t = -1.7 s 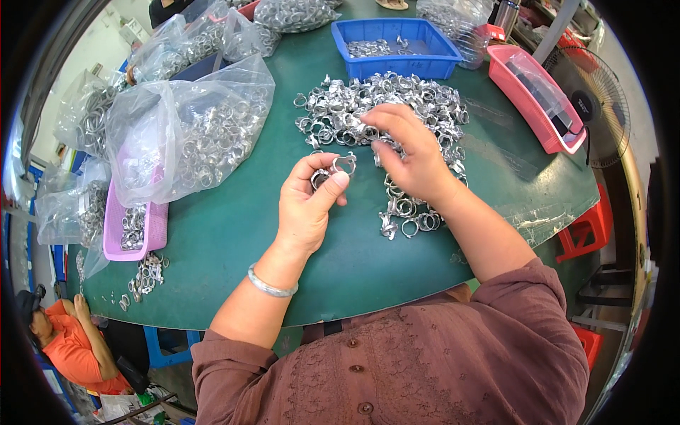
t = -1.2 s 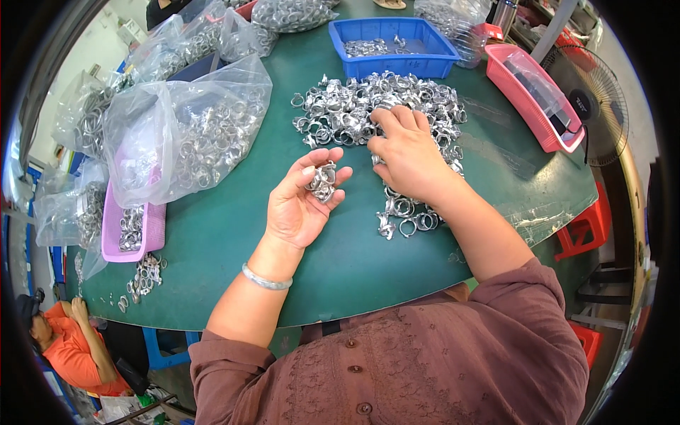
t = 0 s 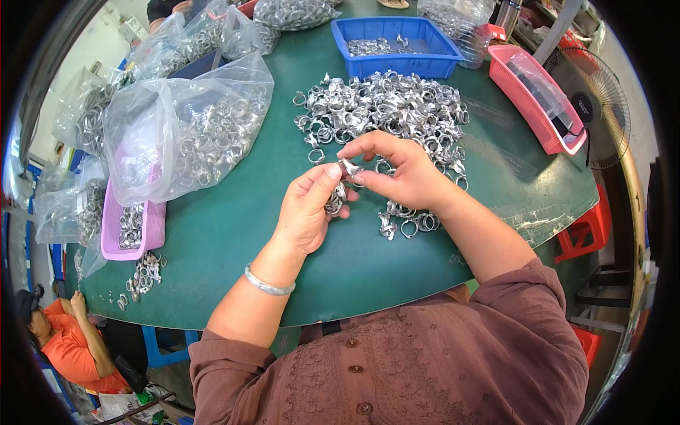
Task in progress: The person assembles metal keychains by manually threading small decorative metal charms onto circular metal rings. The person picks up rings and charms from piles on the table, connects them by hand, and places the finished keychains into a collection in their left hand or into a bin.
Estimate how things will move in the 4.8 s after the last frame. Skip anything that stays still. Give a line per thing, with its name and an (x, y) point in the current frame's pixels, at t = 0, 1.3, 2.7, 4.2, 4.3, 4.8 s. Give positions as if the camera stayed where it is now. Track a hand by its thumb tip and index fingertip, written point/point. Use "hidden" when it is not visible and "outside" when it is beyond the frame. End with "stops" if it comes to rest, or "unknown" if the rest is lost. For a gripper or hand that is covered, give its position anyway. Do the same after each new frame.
bunch of silver metal rings: (335, 199) (320, 186) (331, 195) (144, 131) hidden hidden
left hand: (336, 168)/(348, 169) (306, 157)/(321, 151) (333, 168)/(338, 154) (117, 113)/(138, 108) (120, 95)/(145, 99) (318, 132)/(307, 94)
right hand: (361, 179)/(346, 154) (361, 173)/(350, 154) (357, 173)/(345, 154) (354, 187)/(343, 168) (356, 179)/(346, 162) (377, 141)/(370, 111)

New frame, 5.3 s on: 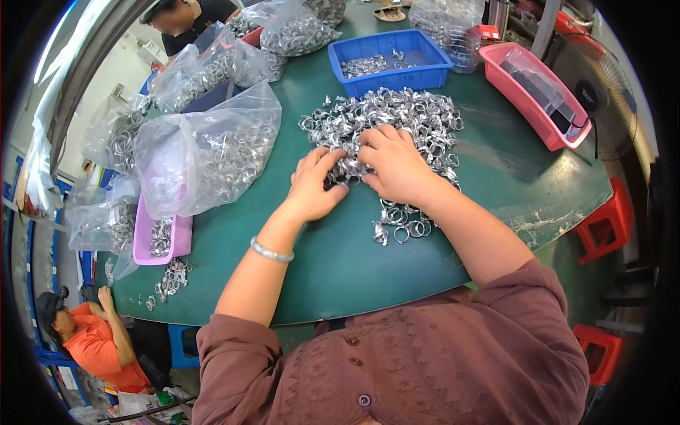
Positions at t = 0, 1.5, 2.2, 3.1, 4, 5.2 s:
silver metal ring: hidden (337, 191) (338, 190) (312, 183) (312, 199) (303, 194)
silver metal ring: hidden hidden hidden hidden (341, 175) (301, 178)
left hand: (342, 188)/(342, 152) (344, 202)/(335, 182) (332, 193)/(337, 178) (299, 178)/(318, 169) (328, 192)/(328, 169) (289, 174)/(311, 167)
right hand: (370, 175)/(365, 158) (352, 194)/(343, 177) (351, 189)/(345, 179) (357, 183)/(352, 176) (356, 166)/(347, 170) (360, 205)/(358, 195)

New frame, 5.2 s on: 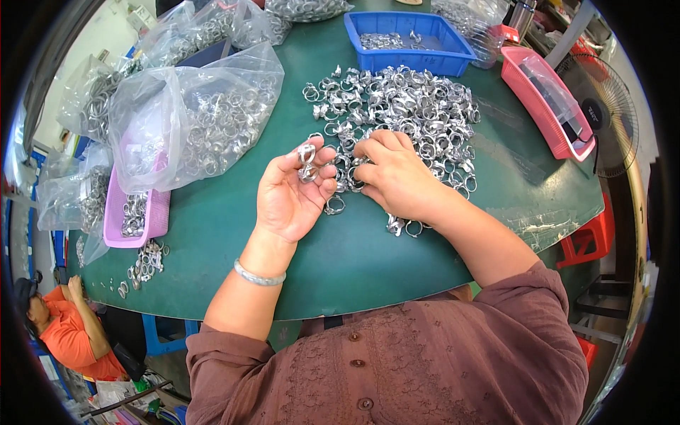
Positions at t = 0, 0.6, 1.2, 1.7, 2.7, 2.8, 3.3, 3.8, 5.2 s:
bunch of silver metal rings: hidden (312, 165) (324, 181) (317, 189) (303, 195) (303, 194) (309, 190) (323, 203) (316, 197)
silver metal ring: hidden hidden (360, 160) (359, 162) (313, 148) (314, 147) hidden hidden hidden
silver metal ring: hidden hidden hidden hidden hidden hidden (352, 169) (360, 155) (324, 152)
left hand: (292, 148)/(319, 141) (302, 156)/(309, 142) (319, 168)/(326, 149) (354, 185)/(346, 153) (299, 150)/(323, 138) (299, 149)/(322, 137) (301, 151)/(319, 152) (335, 167)/(335, 158) (305, 146)/(339, 154)
right hand: (367, 189)/(366, 179) (359, 181)/(362, 177) (375, 149)/(361, 151) (375, 147)/(363, 154) (367, 197)/(362, 183) (367, 193)/(364, 182) (360, 180)/(358, 167) (375, 147)/(355, 139) (370, 160)/(368, 139)

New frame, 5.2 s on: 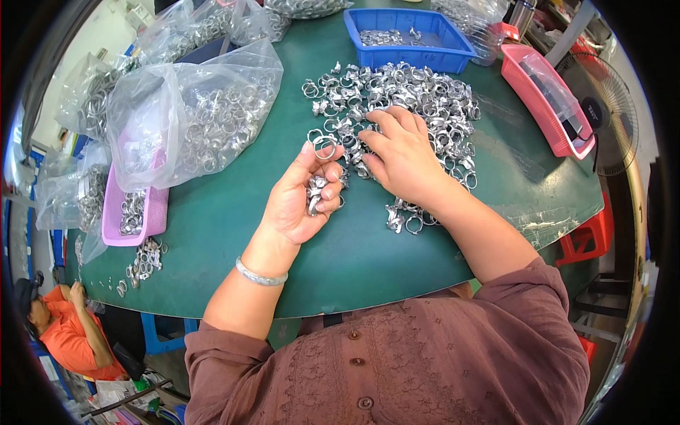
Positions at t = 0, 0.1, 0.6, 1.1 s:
bunch of silver metal rings: (316, 193) (316, 194) (315, 190) (303, 179)
left hand: (304, 141)/(339, 150) (307, 142)/(339, 152) (308, 143)/(326, 159) (287, 146)/(313, 134)
right hand: (370, 156)/(368, 135) (370, 156)/(366, 134) (366, 154)/(361, 142) (364, 173)/(364, 163)

